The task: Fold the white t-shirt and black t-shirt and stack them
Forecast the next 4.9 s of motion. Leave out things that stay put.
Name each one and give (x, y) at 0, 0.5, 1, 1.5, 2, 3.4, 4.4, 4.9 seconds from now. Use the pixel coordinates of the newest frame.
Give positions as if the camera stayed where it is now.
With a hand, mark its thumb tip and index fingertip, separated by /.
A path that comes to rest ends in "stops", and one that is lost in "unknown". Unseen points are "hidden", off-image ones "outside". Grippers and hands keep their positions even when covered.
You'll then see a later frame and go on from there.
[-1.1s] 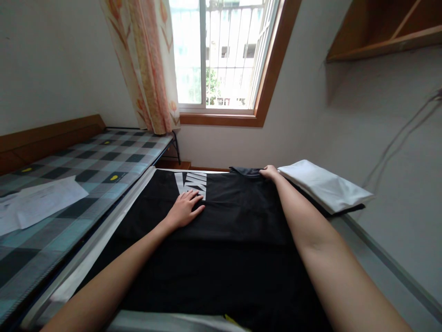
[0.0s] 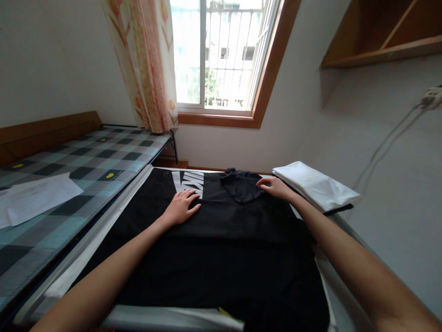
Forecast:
black Nike t-shirt: (218, 204) (216, 204) (216, 204) (216, 204) (216, 204) (214, 205) (213, 203) (213, 213)
left hand: (200, 205)/(201, 196) (200, 205)/(201, 196) (200, 205)/(201, 196) (200, 205)/(201, 196) (200, 205)/(201, 196) (166, 173)/(169, 169) (152, 172)/(155, 171) (136, 211)/(141, 209)
right hand: (261, 187)/(256, 187) (262, 183)/(268, 177) (268, 182)/(267, 175) (241, 182)/(243, 174) (226, 182)/(233, 174) (255, 184)/(256, 177) (260, 179)/(258, 177) (278, 202)/(271, 199)

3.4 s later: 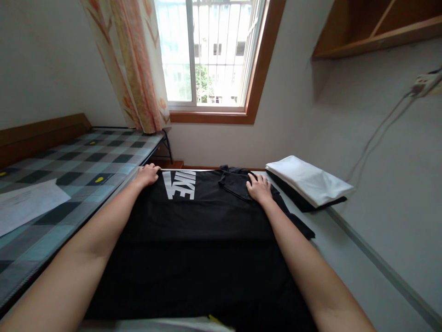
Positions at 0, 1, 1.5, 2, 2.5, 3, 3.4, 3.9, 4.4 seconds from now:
left hand: (157, 174)/(160, 170) (141, 174)/(144, 173) (123, 216)/(129, 214) (120, 220)/(125, 215) (119, 220)/(125, 216) (166, 216)/(176, 211) (207, 210)/(211, 207) (202, 221)/(206, 218) (128, 223)/(137, 222)
right hand: (248, 181)/(249, 174) (253, 175)/(251, 174) (271, 199)/(265, 196) (242, 208)/(234, 203) (260, 201)/(253, 196) (277, 200)/(271, 196) (279, 196)/(272, 195) (287, 212)/(276, 208) (289, 212)/(282, 211)

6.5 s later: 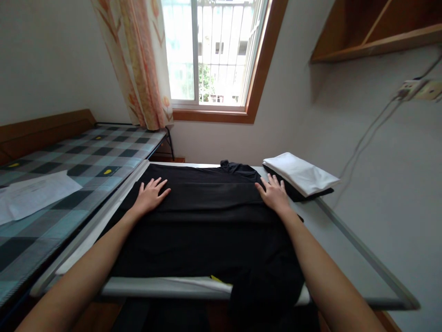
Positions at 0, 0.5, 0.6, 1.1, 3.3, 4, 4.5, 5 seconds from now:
left hand: (169, 189)/(167, 180) (163, 188)/(162, 182) (154, 187)/(153, 180) (140, 186)/(135, 185) (145, 184)/(144, 175) (204, 188)/(210, 172) unknown
right hand: (255, 184)/(260, 178) (247, 191)/(249, 184) (247, 191)/(249, 184) unknown

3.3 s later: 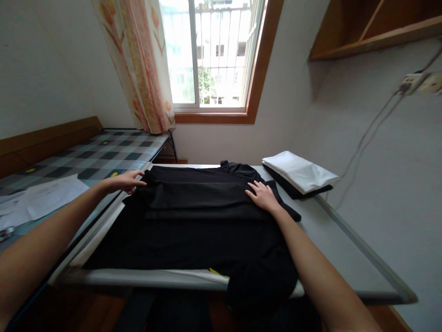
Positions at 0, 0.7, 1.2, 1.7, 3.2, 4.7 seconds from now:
black Nike t-shirt: (209, 199) (216, 199) (216, 199) (215, 199) (216, 203) (219, 200)
left hand: (148, 185)/(147, 177) (204, 187)/(209, 172) unknown

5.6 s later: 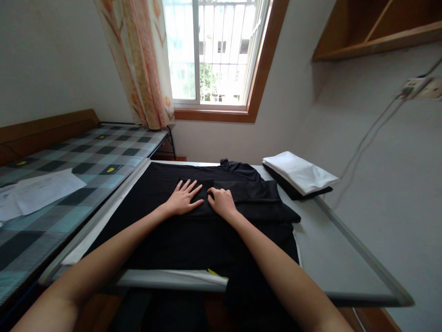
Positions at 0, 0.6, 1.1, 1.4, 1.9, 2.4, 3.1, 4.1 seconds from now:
right hand: (208, 196)/(207, 194) (253, 189)/(257, 186) (270, 194)/(279, 202) (272, 194)/(278, 198) (271, 198)/(274, 197) (217, 191)/(217, 190) (222, 188)/(222, 180) (212, 200)/(212, 188)

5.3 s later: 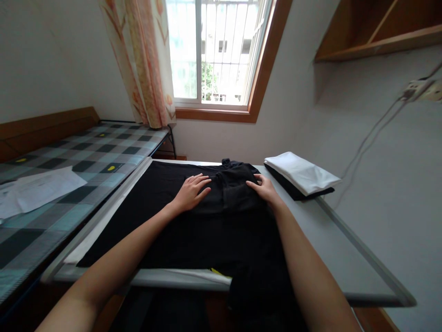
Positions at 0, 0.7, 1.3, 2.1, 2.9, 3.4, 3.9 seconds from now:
black Nike t-shirt: (222, 195) (223, 190) (204, 189) (204, 189) (208, 189) (200, 189) (202, 189)
left hand: (210, 189)/(212, 181) (204, 177)/(209, 185) (197, 180)/(183, 169) (194, 180)/(189, 168) (204, 191)/(197, 171) (187, 181)/(183, 178) (190, 176)/(186, 175)
right hand: (245, 183)/(248, 177) (248, 172)/(246, 165) (210, 209)/(207, 188) (206, 211)/(201, 193) (227, 181)/(221, 182) (221, 187)/(220, 178) (222, 187)/(225, 190)

